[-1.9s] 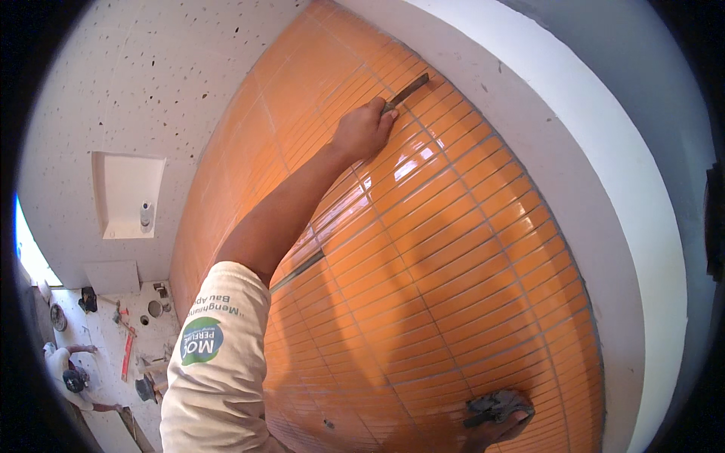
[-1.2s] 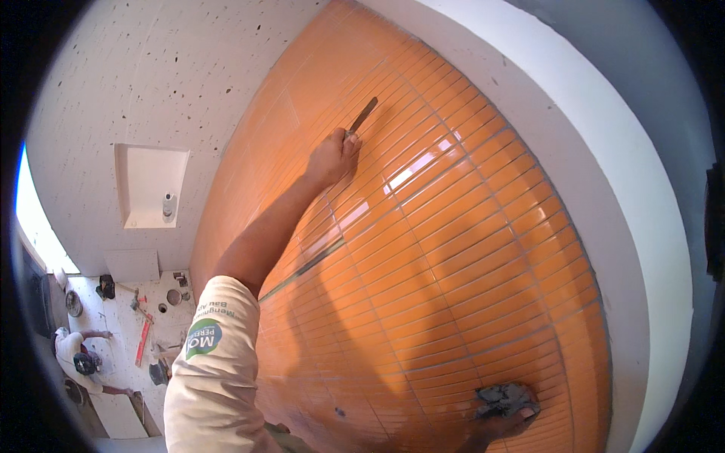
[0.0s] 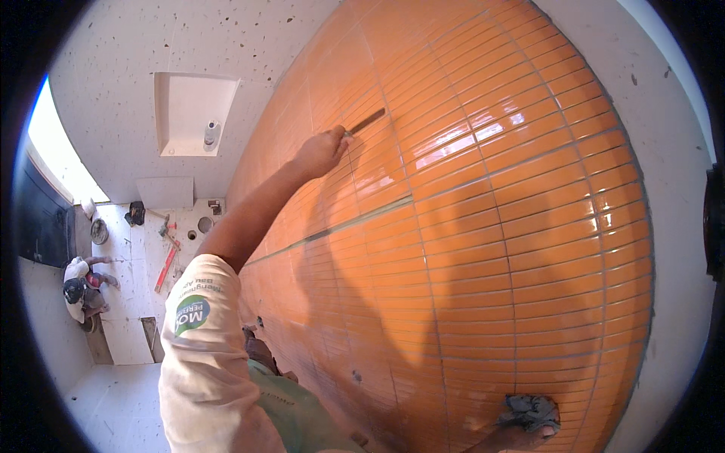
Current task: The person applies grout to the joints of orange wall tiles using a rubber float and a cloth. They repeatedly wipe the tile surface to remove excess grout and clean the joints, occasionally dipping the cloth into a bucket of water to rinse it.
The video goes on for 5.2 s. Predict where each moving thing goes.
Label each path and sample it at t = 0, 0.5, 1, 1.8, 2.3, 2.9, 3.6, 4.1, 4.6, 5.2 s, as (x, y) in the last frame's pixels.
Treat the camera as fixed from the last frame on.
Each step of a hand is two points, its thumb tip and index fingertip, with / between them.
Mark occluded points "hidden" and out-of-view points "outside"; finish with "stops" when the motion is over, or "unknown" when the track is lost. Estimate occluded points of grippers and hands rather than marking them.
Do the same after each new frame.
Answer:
metal putty knife with green handle: (360, 126) (363, 137) (304, 188) (365, 159) (321, 190) (367, 195) (328, 289) (390, 371) outside hidden
gray wiping cloth: (530, 412) (533, 412) (531, 417) (530, 421) (525, 419) (525, 420) (576, 442) (412, 440) outside outside
left hand: (350, 137)/(339, 138) (354, 149)/(342, 149) (300, 199)/(291, 199) (356, 171)/(342, 170) (310, 208)/(300, 206) (353, 211)/(341, 207) (330, 305)/(327, 309) (386, 383)/(380, 385) outside outside
right hand: (555, 431)/(544, 414) (554, 428)/(543, 409) (551, 434)/(546, 414) (550, 438)/(547, 420) (550, 436)/(546, 420) (546, 439)/(543, 423) (574, 446)/(585, 437) (428, 445)/(426, 437) outside outside

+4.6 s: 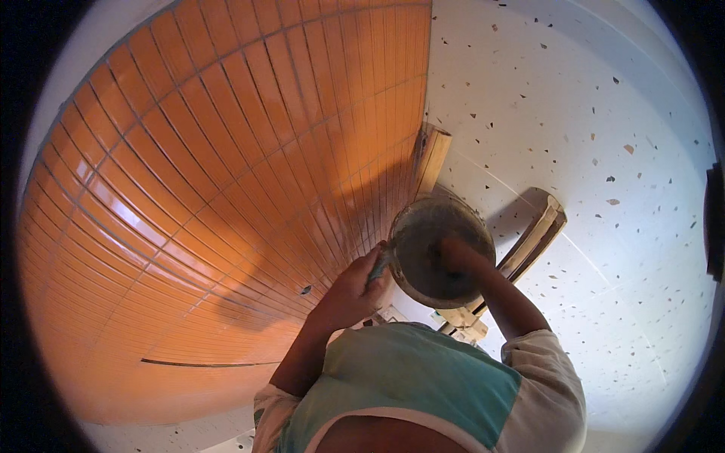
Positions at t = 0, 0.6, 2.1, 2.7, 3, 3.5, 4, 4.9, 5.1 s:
gray wiping cloth: (439, 256) (484, 230) outside outside (154, 145) (134, 235) (190, 230) (174, 262) (142, 250)
left hand: (382, 275)/(381, 253) (450, 250)/(445, 234) (348, 212)/(330, 182) (212, 267)/(200, 254) (199, 278)/(190, 259) (136, 308)/(124, 292) (158, 329)/(150, 321) (197, 264)/(161, 271) (163, 243)/(127, 256)
right hand: (435, 255)/(439, 250) (472, 229)/(478, 219) (392, 4)/outside (304, 6)/outside (166, 159)/(144, 125) (148, 242)/(119, 230) (199, 221)/(173, 202) (185, 264)/(176, 256) (156, 210)/(152, 189)

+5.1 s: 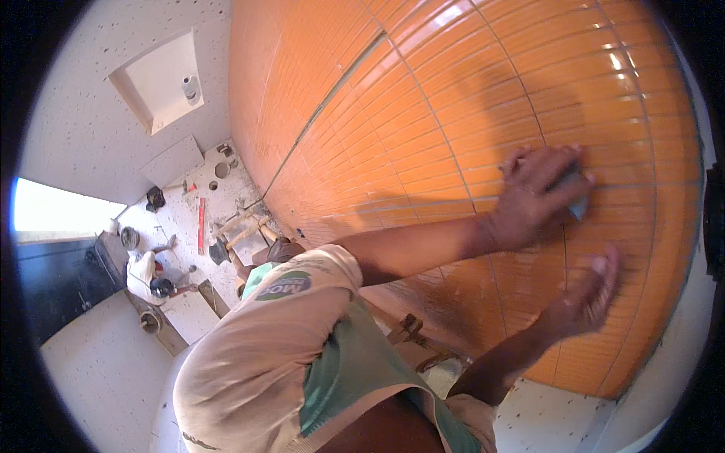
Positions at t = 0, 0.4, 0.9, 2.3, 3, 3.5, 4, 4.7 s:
gray wiping cloth: (566, 187) (353, 147) (356, 158) outside hidden hidden hidden (666, 195)
left hand: (555, 206)/(578, 176) (367, 149)/(357, 134) (369, 162)/(356, 147) outside unknown
right hand: (599, 259)/(606, 248) (628, 285)/(643, 295) (625, 280)/(637, 289) (632, 263)/(645, 272) (608, 259)/(635, 263) (616, 260)/(635, 268) (616, 261)/(633, 269) (606, 293)/(617, 288)

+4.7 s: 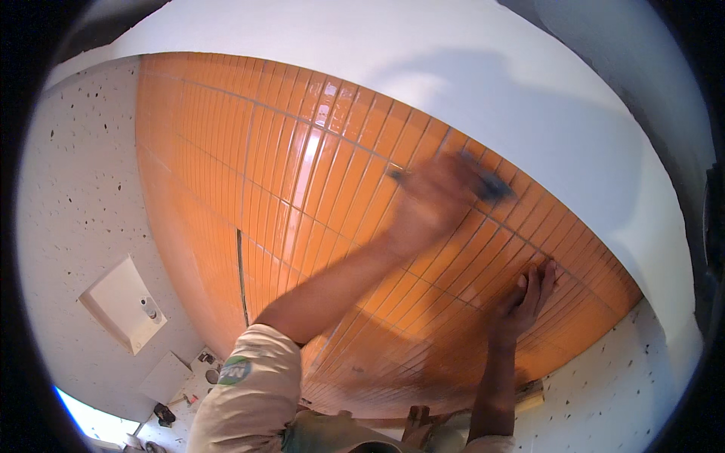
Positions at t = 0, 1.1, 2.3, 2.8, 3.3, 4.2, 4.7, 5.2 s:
gray wiping cloth: (476, 179) (443, 348) (483, 373) (517, 371) (558, 364) (523, 383) (542, 386) (502, 396)
left hand: (448, 184)/(458, 177) (450, 348)/(453, 345) (485, 390)/(497, 388) (515, 384)/(523, 381) (560, 368)/(569, 365) (522, 387)/(523, 378) (530, 388)/(545, 377) (500, 398)/(504, 393)
right hand: (526, 281)/(535, 267) (556, 393)/(563, 387) outside outside outside stops

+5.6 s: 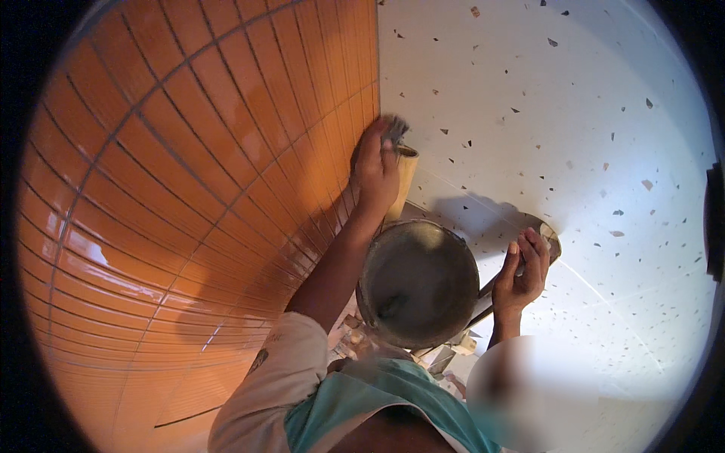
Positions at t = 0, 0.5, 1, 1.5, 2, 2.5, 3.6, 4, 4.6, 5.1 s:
metal putty knife with green handle: (392, 305) (392, 305) (392, 305) (392, 305) (388, 306) (428, 296) outside outside outside outside
gray wiping cloth: (393, 131) (378, 116) (360, 155) (358, 165) (348, 114) (291, 92) (70, 279) stops
left hand: (386, 146)/(381, 126) (367, 143)/(367, 120) (363, 180)/(369, 154) (360, 183)/(365, 162) (337, 139)/(353, 107) (268, 129)/(291, 89) (84, 313)/(68, 284) stops
right hand: (514, 245)/(519, 240) (509, 242)/(516, 237) (504, 242)/(511, 237) (496, 243)/(502, 235) (383, 299)/(386, 300) (433, 310)/(432, 301) (372, 3)/(351, 5) (350, 4)/(341, 3) (319, 13)/(325, 7) (305, 21)/(321, 6)

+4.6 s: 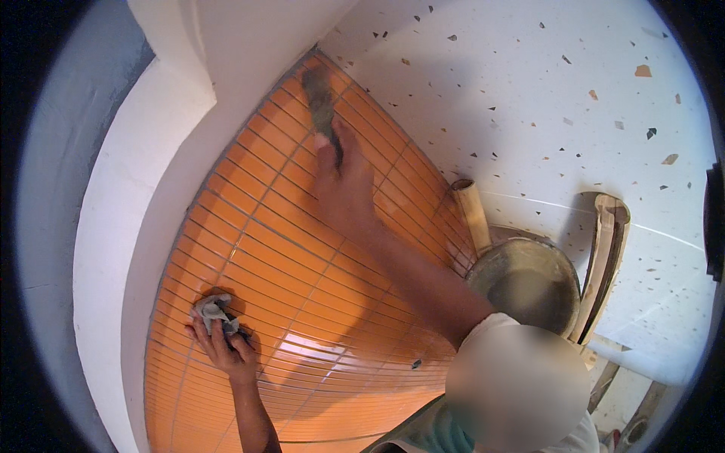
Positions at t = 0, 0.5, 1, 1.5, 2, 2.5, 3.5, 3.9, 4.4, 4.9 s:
metal putty knife with green handle: (323, 113) (311, 116) (307, 119) (323, 106) (415, 107) (371, 101) (311, 91) (312, 97) (306, 118) (341, 80)
gray wiping cloth: (216, 313) (216, 312) (219, 312) (219, 311) (302, 122) (333, 112) (204, 306) (204, 307) (206, 305) (211, 302)
left hand: (226, 335)/(216, 316) (228, 334)/(216, 315) (229, 331)/(216, 313) (228, 330)/(218, 313) (293, 146)/(292, 115) (321, 136)/(324, 105) (206, 325)/(197, 305) (209, 325)/(198, 306) (209, 324)/(198, 305) (214, 321)/(200, 303)
right hand: (319, 138)/(330, 124) (318, 145)/(328, 124) (311, 161)/(321, 135) (319, 135)/(327, 118) (406, 157)/(424, 125) (376, 134)/(385, 114) (299, 119)/(319, 104) (302, 119)/(316, 107) (307, 142)/(323, 128) (373, 93)/(375, 73)

